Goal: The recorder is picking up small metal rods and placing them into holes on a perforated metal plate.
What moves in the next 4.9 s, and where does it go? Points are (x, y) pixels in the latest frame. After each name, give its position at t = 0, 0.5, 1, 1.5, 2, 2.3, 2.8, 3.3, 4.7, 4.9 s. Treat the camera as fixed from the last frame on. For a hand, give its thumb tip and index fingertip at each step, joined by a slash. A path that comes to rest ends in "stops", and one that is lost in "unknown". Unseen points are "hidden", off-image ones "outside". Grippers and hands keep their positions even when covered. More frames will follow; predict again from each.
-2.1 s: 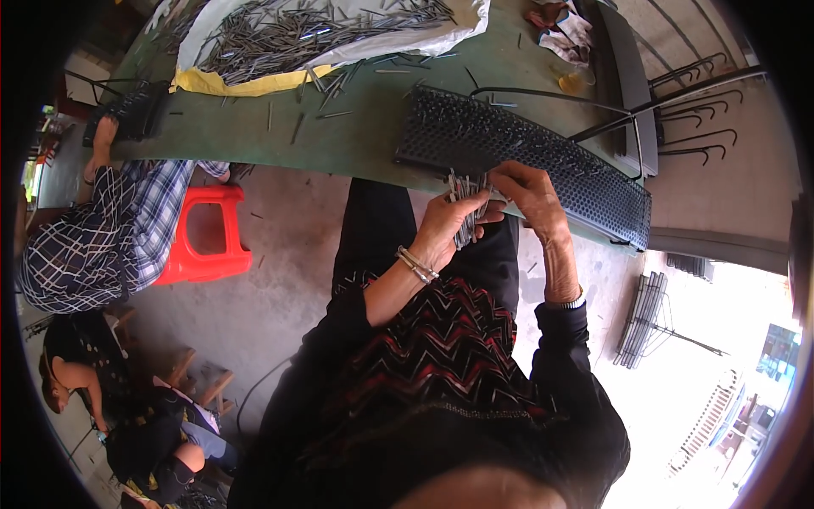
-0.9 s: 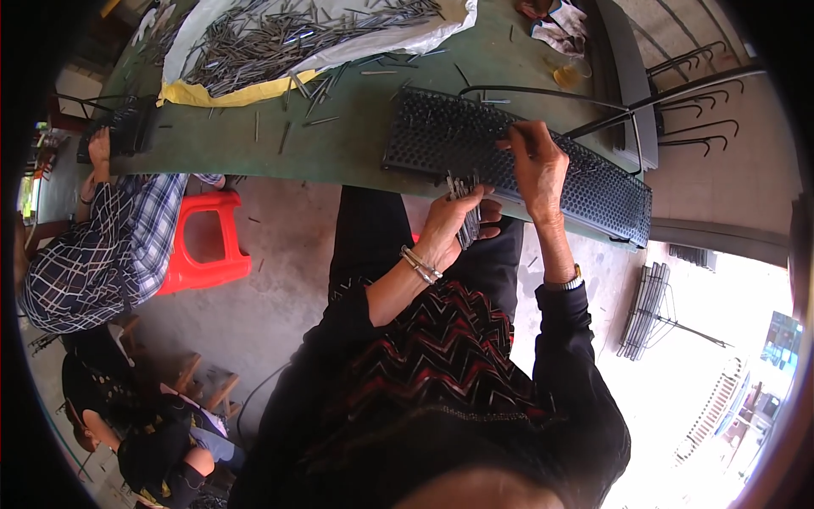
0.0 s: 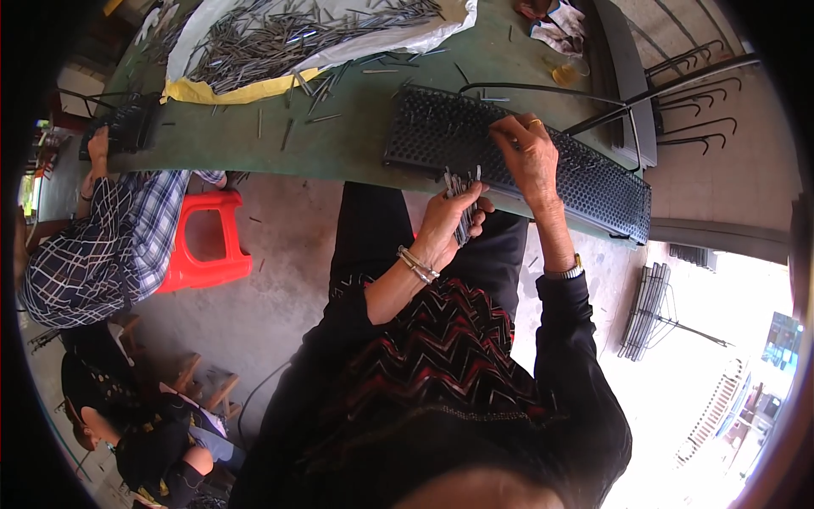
small metal rod: hidden hidden hidden hidden hidden hidden hidden hidden (504, 208) (525, 175)
left hand: (477, 182)/(484, 191) (479, 187)/(485, 189) (489, 191)/(494, 194) (486, 178)/(494, 186) (483, 185)/(491, 188) (487, 185)/(493, 188) (496, 191)/(498, 195) (491, 179)/(497, 186) (503, 199)/(506, 201) (498, 189)/(500, 194)
right hand: (497, 132)/(497, 124) (504, 138)/(505, 128) (496, 181)/(494, 179) (535, 136)/(533, 133) (517, 137)/(517, 129) (509, 142)/(509, 131) (507, 184)/(502, 183) (521, 185)/(523, 175) (518, 188)/(514, 189) (538, 166)/(533, 163)

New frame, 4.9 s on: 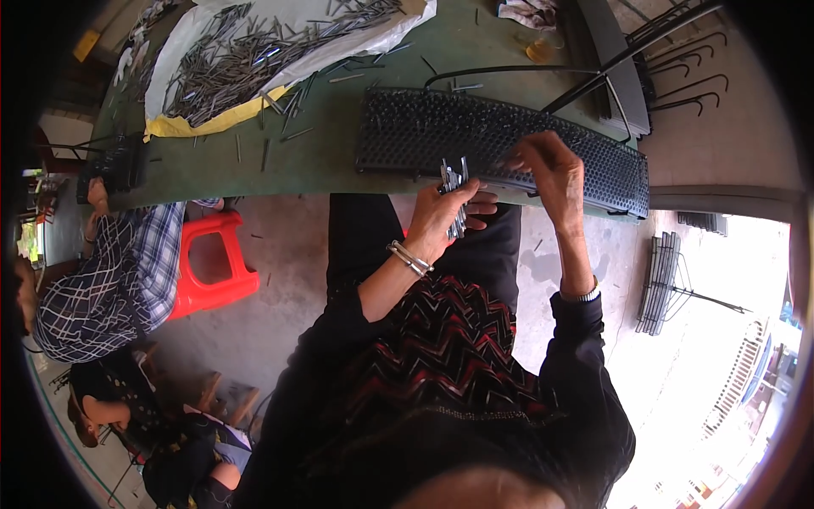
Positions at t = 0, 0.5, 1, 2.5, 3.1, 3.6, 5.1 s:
bundle of small metal rods: (454, 197) (466, 202) (463, 202) (461, 217) (485, 237) (471, 207) (460, 205)
small metal rod: (506, 163) (509, 134) (506, 130) hidden hidden hidden hidden
left hand: (479, 181)/(484, 186) (476, 181)/(487, 186) (469, 180)/(483, 184) (474, 189)/(483, 204) (497, 215)/(501, 224) (485, 202)/(482, 224) (487, 183)/(495, 195)
right hand: (518, 151)/(513, 149) (521, 122)/(521, 117) (518, 124)/(518, 117) (498, 126)/(498, 117) (377, 173)/(379, 158) (315, 217)/(317, 205) (529, 165)/(521, 163)

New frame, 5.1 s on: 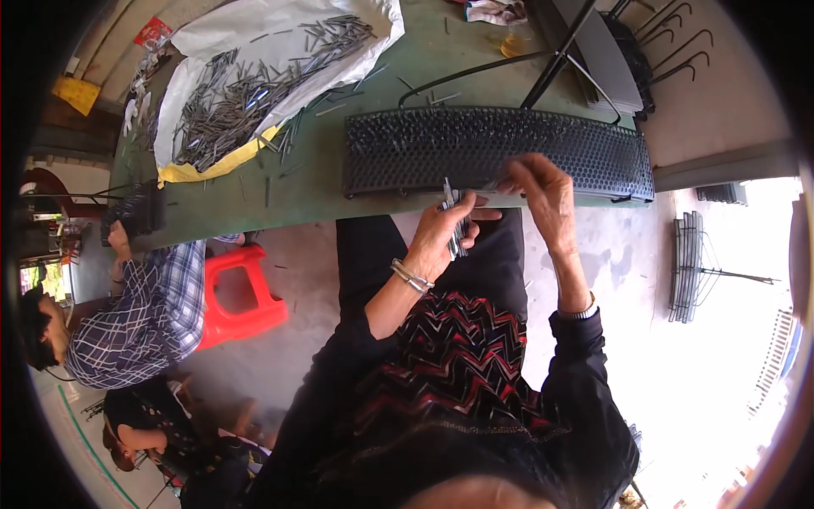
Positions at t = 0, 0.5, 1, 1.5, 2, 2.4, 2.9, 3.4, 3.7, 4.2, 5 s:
bundle of small metal rods: (453, 218) (472, 218) (474, 218) (469, 219) (466, 218) (466, 219) (469, 216) (474, 215) (477, 217) (480, 219) (468, 225)
small metal rod: hidden hidden hidden hidden hidden (478, 192) (510, 164) (517, 132) hidden hidden hidden
small metal rod: hidden hidden hidden hidden hidden hidden hidden hidden hidden (507, 187) (512, 135)
left hand: (475, 192)/(487, 203) (479, 187)/(496, 192) (479, 186)/(497, 189) (476, 187)/(492, 196) (473, 188)/(491, 195) (481, 191)/(495, 198) (482, 190)/(493, 193) (483, 191)/(497, 191) (490, 191)/(504, 196) (496, 192)/(507, 195) (471, 191)/(482, 201)
right hand: (515, 167)/(507, 166) (513, 128)/(509, 119) (506, 133)/(501, 122) (504, 137)/(500, 126) (504, 133)/(502, 120) (497, 180)/(494, 170) (528, 156)/(525, 153) (526, 137)/(523, 129) (521, 143)/(518, 134) (525, 171)/(523, 171) (518, 139)/(518, 130)

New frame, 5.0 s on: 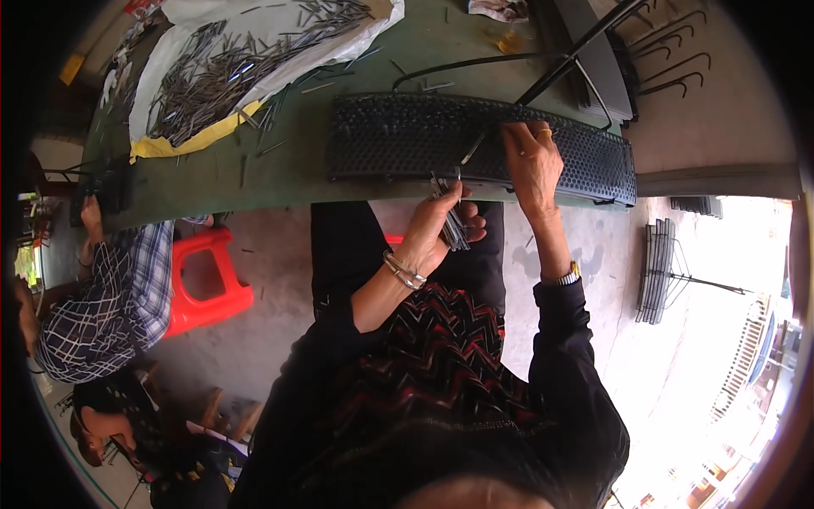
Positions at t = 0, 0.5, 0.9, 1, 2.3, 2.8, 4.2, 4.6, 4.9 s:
bundle of small metal rods: (450, 216) (433, 218) (453, 215) (461, 216) (485, 207) (481, 209) (488, 212) (488, 213) (491, 197)
left hand: (456, 182)/(466, 193) (444, 185)/(457, 196) (470, 188)/(481, 197) (480, 188)/(490, 197) (506, 186)/(515, 197) (501, 186)/(510, 198) (504, 186)/(516, 193) (504, 184)/(515, 194) (510, 167)/(513, 180)
right hand: (506, 133)/(508, 124) (481, 187)/(477, 162) (531, 143)/(542, 136) (532, 135)/(544, 129) (544, 132)/(547, 127) (537, 133)/(538, 126) (554, 129)/(554, 128) (557, 128)/(557, 127) (530, 183)/(529, 174)

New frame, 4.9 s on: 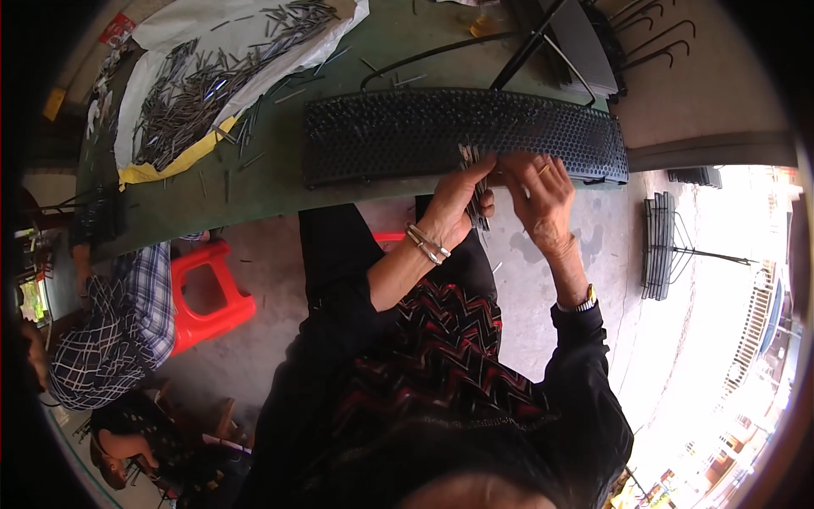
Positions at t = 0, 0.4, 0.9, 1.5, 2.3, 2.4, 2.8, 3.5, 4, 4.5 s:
bundle of small metal rods: (474, 188) (470, 183) (473, 199) (474, 201) stops
left hand: (491, 155)/(496, 169) (491, 161)/(496, 173) (493, 180)/(500, 185) (495, 177)/(501, 183) (496, 175)/(507, 187) (496, 177)/(507, 188) (498, 175)/(509, 189) (505, 183)/(515, 190) (490, 175)/(498, 187) (490, 174)/(498, 192)
right hand: (513, 170)/(511, 161) (511, 185)/(508, 175) (523, 119)/(526, 114) (503, 165)/(499, 167) (524, 116)/(526, 114) (525, 117)/(527, 115) (518, 121)/(519, 118) (508, 176)/(504, 174) (544, 117)/(550, 118) (536, 114)/(540, 113)

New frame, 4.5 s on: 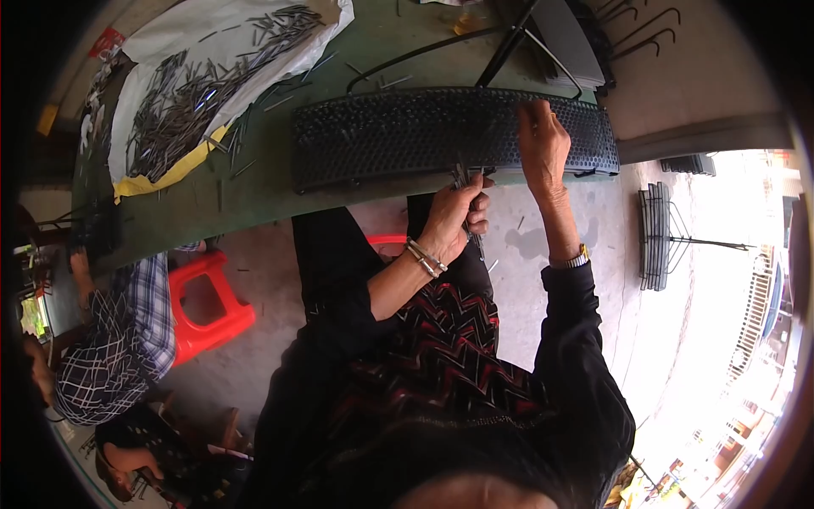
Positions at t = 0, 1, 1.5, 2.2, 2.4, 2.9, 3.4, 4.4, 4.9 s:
small metal rod: hidden (507, 166) (522, 109) hidden hidden hidden hidden hidden hidden
left hand: (480, 171)/(489, 188) (488, 170)/(503, 185) (497, 177)/(512, 199) (497, 180)/(516, 205) (496, 180)/(515, 204) (501, 182)/(519, 206) (507, 183)/(520, 208) (496, 170)/(506, 189) (494, 169)/(508, 182)
right hand: (523, 109)/(527, 108) (514, 155)/(510, 155) (527, 110)/(529, 108) (517, 108)/(521, 106) (536, 106)/(538, 105) (509, 122)/(512, 120) (508, 164)/(502, 166) (522, 107)/(525, 105) (523, 114)/(524, 107)

